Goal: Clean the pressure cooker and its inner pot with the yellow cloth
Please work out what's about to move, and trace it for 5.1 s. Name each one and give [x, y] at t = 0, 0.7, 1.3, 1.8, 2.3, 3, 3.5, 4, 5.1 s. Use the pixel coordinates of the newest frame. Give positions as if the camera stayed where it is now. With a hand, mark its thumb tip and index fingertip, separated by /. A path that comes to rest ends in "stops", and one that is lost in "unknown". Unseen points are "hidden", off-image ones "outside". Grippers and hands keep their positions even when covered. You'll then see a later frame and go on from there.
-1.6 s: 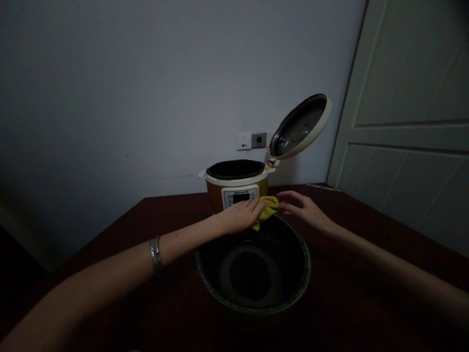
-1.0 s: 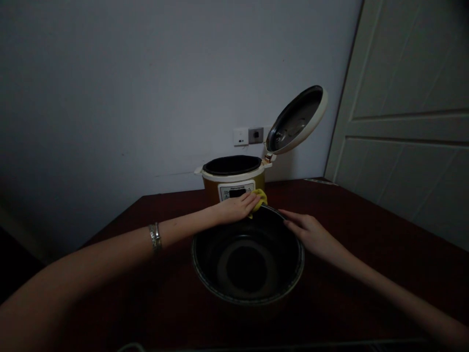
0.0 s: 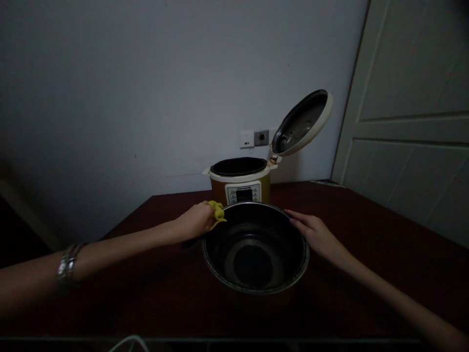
yellow cloth: [217, 212] [212, 254] [255, 262] [270, 263] [275, 250] [309, 195] [340, 228] [335, 230] [313, 226]
gold inner pot with dark interior: [256, 257] [256, 257] [256, 257] [256, 257] [256, 257] [256, 257] [256, 257] [257, 268] [257, 267]
left hand: [216, 220]/[214, 223] [208, 263]/[208, 267] [289, 300]/[284, 297] [324, 294]/[312, 293] [307, 280]/[299, 275] [305, 190]/[306, 195] [298, 218]/[283, 222] [315, 320]/[282, 281] [246, 280]/[228, 295]
right hand: [289, 218]/[277, 209] [289, 218]/[278, 210] [291, 216]/[280, 211] [297, 207]/[279, 211] unknown

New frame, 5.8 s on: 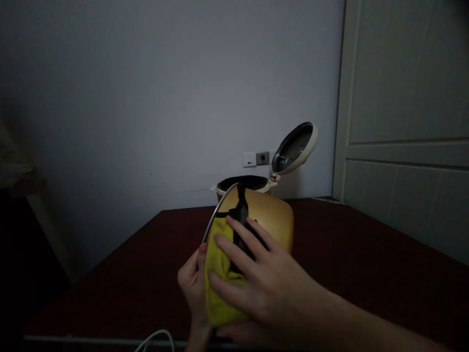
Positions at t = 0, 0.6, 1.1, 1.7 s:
yellow cloth: [226, 264] [236, 220] [242, 205] [242, 204]
gold inner pot with dark interior: [253, 240] [242, 257] [245, 259] [239, 248]
left hand: [208, 247]/[216, 262] [201, 256]/[206, 268] [201, 258]/[204, 277] [200, 250]/[207, 263]
right hand: [228, 327]/[211, 270] [231, 248]/[220, 223] [239, 216]/[228, 208] [238, 219]/[229, 209]

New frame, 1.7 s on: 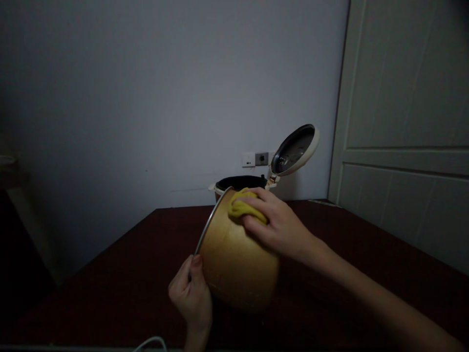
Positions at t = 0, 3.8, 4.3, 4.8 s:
yellow cloth: [245, 206] [291, 205] hidden hidden
gold inner pot with dark interior: [239, 251] hidden hidden [259, 239]
right hand: [241, 222]/[231, 211] [291, 202]/[276, 196] unknown

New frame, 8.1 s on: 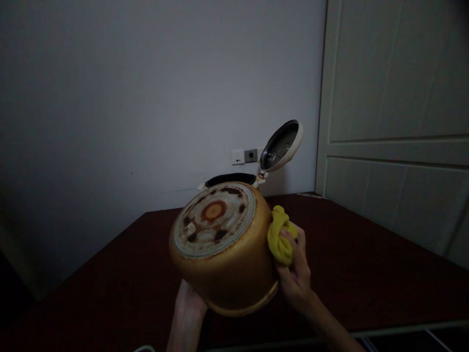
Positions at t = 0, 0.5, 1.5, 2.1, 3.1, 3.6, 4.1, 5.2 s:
yellow cloth: [281, 236] [250, 301] [210, 279] [206, 200] [254, 202] [272, 202] [241, 285] [240, 187]
gold inner pot with dark interior: hidden [239, 241] [223, 231] [236, 242] [245, 254] [224, 238] hidden [249, 261]
right hand: [277, 255]/[278, 230] [251, 322]/[244, 325] [215, 304]/[202, 297] [209, 206]/[196, 207] unknown

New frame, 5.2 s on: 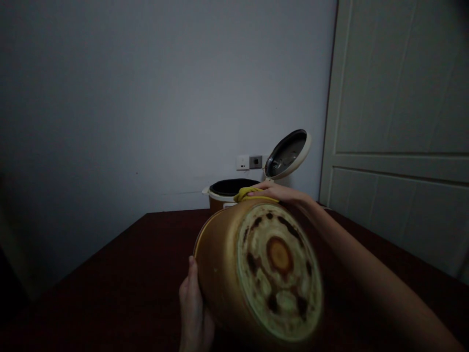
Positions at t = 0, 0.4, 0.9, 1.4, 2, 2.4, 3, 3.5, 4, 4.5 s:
yellow cloth: [249, 194] [283, 218] [251, 313] [209, 261] [212, 244] [232, 253] [275, 257] [291, 195] [304, 222] [304, 231]
gold inner pot with dark interior: [256, 272] [232, 255] [239, 251] [247, 248] [239, 255] [235, 252] [228, 247] [255, 256] [266, 270] [265, 267]
left hand: [199, 256]/[210, 259] [198, 258]/[203, 246] unknown
right hand: [247, 195]/[242, 199] [281, 221]/[276, 211] [255, 318]/[249, 315] [218, 269]/[196, 251] [224, 255]/[204, 238] [243, 264]/[222, 244] [280, 262]/[267, 241] [288, 189]/[280, 189] [303, 217]/[290, 223] [308, 235]/[301, 239]

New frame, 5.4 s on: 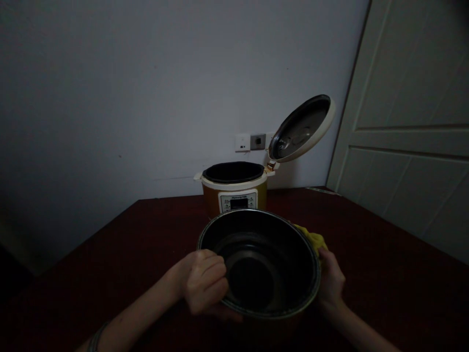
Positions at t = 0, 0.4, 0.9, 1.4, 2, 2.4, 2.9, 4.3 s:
yellow cloth: [314, 242] [316, 252] [330, 235] [239, 213] [205, 239] [240, 315] [201, 251] [307, 309]
gold inner pot with dark interior: [259, 274] [257, 278] [253, 282] [251, 292] stops
left hand: [244, 322]/[213, 295] [241, 327]/[211, 300] [232, 329]/[208, 302] [190, 308]/[183, 236] [216, 325]/[208, 236] [219, 322]/[217, 246] [219, 320]/[216, 246] [216, 219]/[220, 225]
right hand: [317, 246]/[308, 243] [315, 249]/[307, 245] [345, 229]/[335, 223] [238, 202]/[234, 192] [204, 239]/[209, 222] [238, 325]/[220, 296] [194, 254]/[200, 238] [330, 324]/[287, 302]

